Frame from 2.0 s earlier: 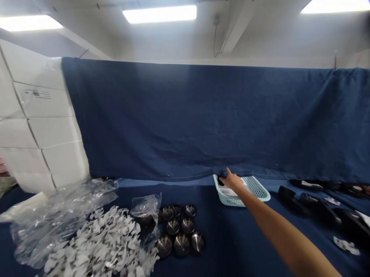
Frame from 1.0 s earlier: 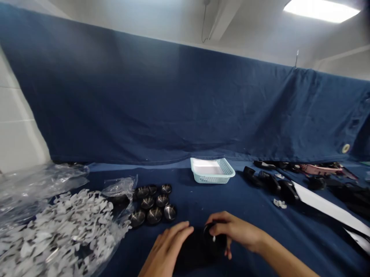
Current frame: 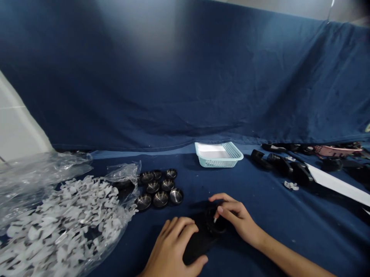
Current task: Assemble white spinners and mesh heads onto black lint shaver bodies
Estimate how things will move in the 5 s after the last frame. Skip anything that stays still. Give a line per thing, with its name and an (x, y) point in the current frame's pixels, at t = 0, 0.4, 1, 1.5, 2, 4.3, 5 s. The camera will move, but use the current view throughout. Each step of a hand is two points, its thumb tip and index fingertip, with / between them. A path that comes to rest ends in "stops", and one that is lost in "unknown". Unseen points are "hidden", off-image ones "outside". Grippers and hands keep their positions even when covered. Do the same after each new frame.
black lint shaver body: (203, 233) (204, 234) (206, 239) (206, 240) (206, 242) hidden hidden
left hand: (195, 256)/(199, 235) (196, 257)/(199, 235) (203, 268)/(201, 240) (206, 269)/(200, 241) outside/(202, 244) unknown
right hand: (218, 207)/(214, 220) (217, 211)/(214, 224) (215, 223)/(218, 229) (215, 226)/(217, 228) (218, 225)/(218, 231) (96, 204)/(102, 195) (103, 194)/(108, 183)

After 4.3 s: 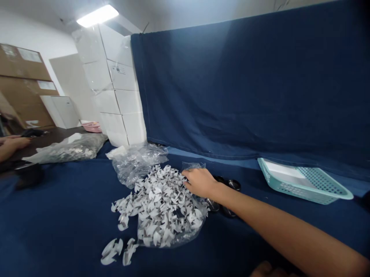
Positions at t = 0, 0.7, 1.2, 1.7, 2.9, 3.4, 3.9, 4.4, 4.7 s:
white plastic spinner: hidden (190, 172) (307, 210) (313, 227) (301, 245) (299, 243) stops
right hand: (185, 184)/(186, 179) (191, 179)/(192, 171) (319, 217)/(298, 201) (321, 224)/(303, 224) (317, 263)/(296, 240) (313, 264)/(297, 243) (325, 269)/(300, 240) (322, 270)/(302, 245) (321, 270)/(305, 250)

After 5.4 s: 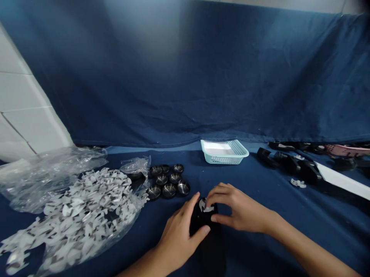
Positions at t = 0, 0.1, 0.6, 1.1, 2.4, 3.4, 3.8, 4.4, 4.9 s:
white plastic spinner: (206, 205) (206, 205) (208, 207) (214, 209) (206, 213) (210, 212) (210, 209) stops
black-rimmed metal mesh head: (154, 192) (154, 192) (154, 192) (154, 192) (154, 192) (222, 177) (229, 191) stops
left hand: (203, 228)/(198, 195) (203, 228)/(199, 195) (203, 229)/(200, 196) (203, 229)/(201, 198) (207, 245)/(212, 216) (202, 237)/(212, 210) (202, 233)/(212, 206) stops
right hand: (213, 219)/(206, 210) (213, 218)/(205, 211) (213, 200)/(212, 207) (220, 184)/(214, 197) (156, 196)/(150, 188) (220, 182)/(222, 167) (229, 196)/(231, 180) (228, 199)/(229, 183) (228, 200)/(228, 185)

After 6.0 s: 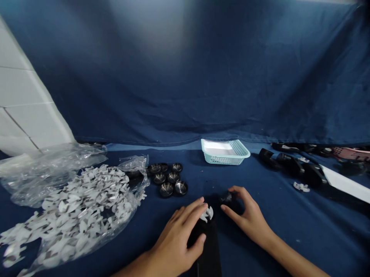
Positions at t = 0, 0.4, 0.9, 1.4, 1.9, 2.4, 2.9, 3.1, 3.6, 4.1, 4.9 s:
black lint shaver body: (209, 241) (208, 240) (208, 241) (209, 242) (209, 242) (209, 242) (208, 243) (208, 243) (208, 244) (208, 244) (200, 244)
white plastic spinner: (206, 213) (206, 210) (207, 211) (209, 214) (209, 214) (209, 214) (208, 214) (209, 214) (210, 215) (209, 216) (199, 223)
black-rimmed metal mesh head: (227, 199) (226, 197) (224, 204) hidden hidden hidden (223, 204) (224, 203) (224, 207) (225, 203) (224, 199)
left hand: (197, 235)/(209, 207) (199, 234)/(214, 214) (198, 234)/(206, 210) (198, 236)/(205, 206) (198, 236)/(205, 203) (198, 236)/(204, 202) (199, 236)/(204, 202) (199, 237)/(208, 206) (201, 239)/(199, 198) (209, 242)/(204, 203) (199, 237)/(198, 203)
right hand: (224, 205)/(228, 192) (226, 202)/(229, 193) (225, 213)/(222, 194) (228, 225)/(211, 201) (229, 224)/(211, 202) (230, 224)/(211, 203) (226, 213)/(220, 189) (225, 212)/(221, 190) (226, 219)/(222, 195) (224, 210)/(221, 190) (225, 207)/(223, 192)

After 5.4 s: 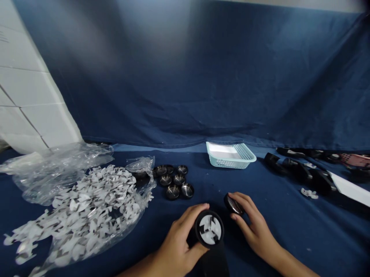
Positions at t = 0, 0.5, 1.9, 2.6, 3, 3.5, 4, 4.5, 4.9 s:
black lint shaver body: (212, 250) (211, 244) (212, 245) (211, 246) (204, 231) (195, 220) (199, 217) stops
white plastic spinner: (210, 229) (209, 216) hidden (209, 219) (200, 214) (198, 212) (204, 223) (206, 227) (204, 224)
black-rimmed metal mesh head: (234, 205) (228, 213) (211, 215) (224, 211) (233, 200) (227, 204) (226, 242) (221, 240) (220, 232)
left hand: (210, 242)/(209, 207) (209, 236)/(207, 204) (214, 237)/(214, 204) (211, 239)/(207, 205) (201, 225)/(199, 196) (193, 217)/(195, 193) (193, 230)/(201, 202) stops
right hand: (234, 214)/(229, 196) (230, 225)/(225, 205) (213, 232)/(212, 203) (223, 226)/(226, 200) (237, 204)/(231, 188) (228, 212)/(225, 195) (223, 251)/(230, 250) (221, 243)/(213, 229) (221, 242)/(210, 233)

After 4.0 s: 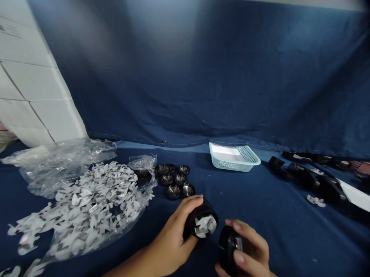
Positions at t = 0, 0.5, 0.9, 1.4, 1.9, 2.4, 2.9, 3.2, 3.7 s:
black-rimmed metal mesh head: (230, 248) (224, 245) (223, 237) (224, 250) stops
left hand: (193, 231)/(202, 203) (193, 232)/(202, 204) (193, 230)/(200, 202) (191, 235)/(200, 205) (192, 231)/(198, 201) (190, 230)/(197, 199) (191, 228)/(196, 197) (192, 231)/(198, 199) (194, 233)/(201, 203)
right hand: (224, 255)/(232, 255) (222, 247)/(214, 232) (222, 245)/(211, 236) (213, 253)/(202, 236) (222, 249)/(208, 226) (228, 245)/(212, 220) (227, 251)/(207, 228) (225, 255)/(205, 232) (230, 251)/(210, 224)

